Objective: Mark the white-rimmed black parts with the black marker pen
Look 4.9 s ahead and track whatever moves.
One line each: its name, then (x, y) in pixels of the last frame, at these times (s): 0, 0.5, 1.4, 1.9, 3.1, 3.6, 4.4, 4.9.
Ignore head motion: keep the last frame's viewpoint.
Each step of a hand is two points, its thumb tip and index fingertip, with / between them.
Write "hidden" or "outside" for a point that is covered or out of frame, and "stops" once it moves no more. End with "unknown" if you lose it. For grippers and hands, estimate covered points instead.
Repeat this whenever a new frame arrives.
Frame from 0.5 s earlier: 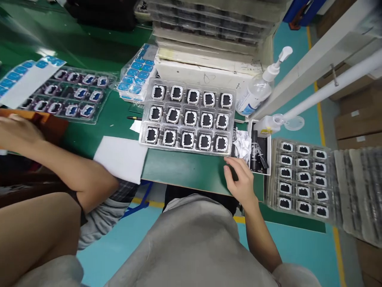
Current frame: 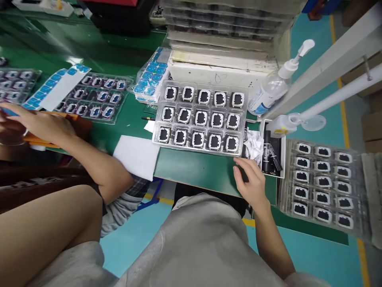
black marker pen: (267, 153) (267, 153) (267, 153) (267, 153) (267, 153) (268, 142) (268, 190) (265, 200)
right hand: (237, 168)/(233, 160) (236, 169)/(232, 162) (245, 163)/(241, 160) (250, 128)/(248, 128) (274, 148)/(274, 145) (260, 146)/(269, 143) (286, 192)/(265, 189) (264, 195)/(258, 195)

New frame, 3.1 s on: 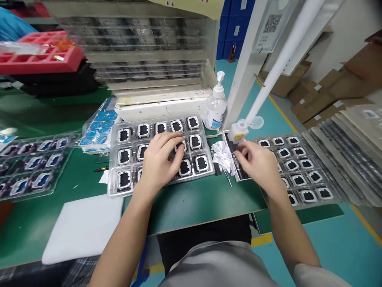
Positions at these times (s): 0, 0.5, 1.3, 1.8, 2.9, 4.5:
black marker pen: (236, 160) (232, 149) (248, 194) (251, 206) hidden (272, 180)
black marker cap: hidden hidden (224, 198) hidden hidden (227, 186)
left hand: (182, 147)/(186, 142) (184, 149)/(190, 144) (234, 205)/(221, 201) (235, 203)/(219, 210) (225, 186)/(209, 203) (238, 194)/(232, 186)
right hand: (237, 152)/(237, 149) (227, 154)/(234, 149) (262, 189)/(248, 194) (248, 202)/(244, 204) unknown

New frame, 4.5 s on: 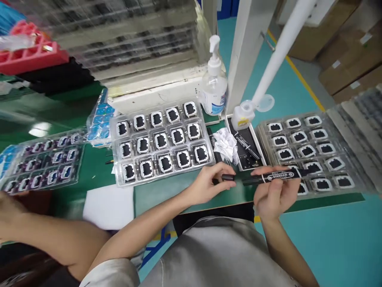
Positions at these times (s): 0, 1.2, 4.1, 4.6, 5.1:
black marker pen: (277, 175) (260, 168) (262, 142) (214, 140) (211, 144)
white-rimmed square part: (139, 122) (139, 122) (182, 148) (179, 132) (184, 137)
left hand: (239, 186)/(234, 177) (126, 118)/(126, 114) (196, 157)/(184, 137) (187, 141)/(178, 123) (190, 143)/(185, 130)
right hand: (279, 177)/(277, 169) (248, 176)/(260, 171) (246, 131)/(223, 127) (188, 132)/(198, 128) (191, 141)/(195, 137)

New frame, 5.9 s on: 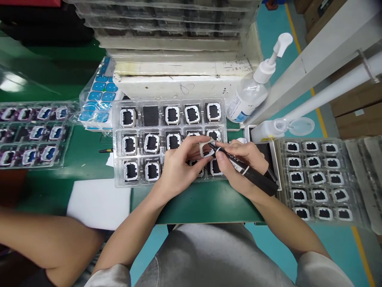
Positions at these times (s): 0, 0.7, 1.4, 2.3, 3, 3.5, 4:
black marker pen: (245, 170) (241, 177) (245, 173) (251, 178) (254, 185) (253, 181) (255, 171)
left hand: (210, 158)/(211, 141) (210, 158)/(211, 144) (212, 159)/(210, 143) (218, 164)/(209, 141) (219, 167)/(207, 146) (218, 169)/(208, 143) (174, 125)/(166, 107)
right hand: (216, 155)/(225, 156) (213, 156)/(218, 160) (217, 154)/(224, 158) (220, 156)/(226, 160) (222, 165)/(228, 169) (222, 161)/(229, 160) (227, 155)/(236, 149)

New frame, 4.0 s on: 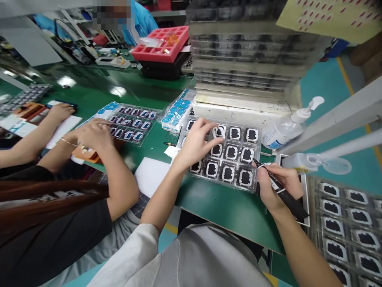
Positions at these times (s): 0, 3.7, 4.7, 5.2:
black marker pen: (281, 190) (284, 197) (279, 191) (276, 192)
white-rimmed square part: (220, 131) (245, 165) (246, 166) (246, 168)
left hand: (223, 139)/(220, 127) (250, 176)/(247, 160) (247, 175)/(247, 162) (245, 173)/(249, 162)
right hand: (257, 170)/(265, 168) (257, 176)/(262, 175) (255, 171)/(261, 173) (253, 172)/(258, 174)

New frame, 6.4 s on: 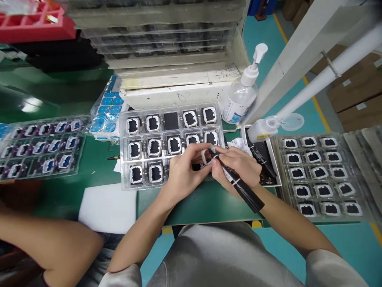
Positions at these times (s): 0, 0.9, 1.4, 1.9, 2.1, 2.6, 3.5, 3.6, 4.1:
black marker pen: (238, 182) (246, 181) (246, 181) (245, 179) (242, 182) (248, 181) (245, 185) stops
left hand: (212, 162)/(211, 148) (223, 168)/(209, 147) (223, 166)/(210, 148) (217, 163)/(211, 148) (216, 163)/(212, 149) (220, 167)/(211, 149) (220, 168)/(214, 148) (219, 166)/(214, 148) (217, 165)/(213, 149)

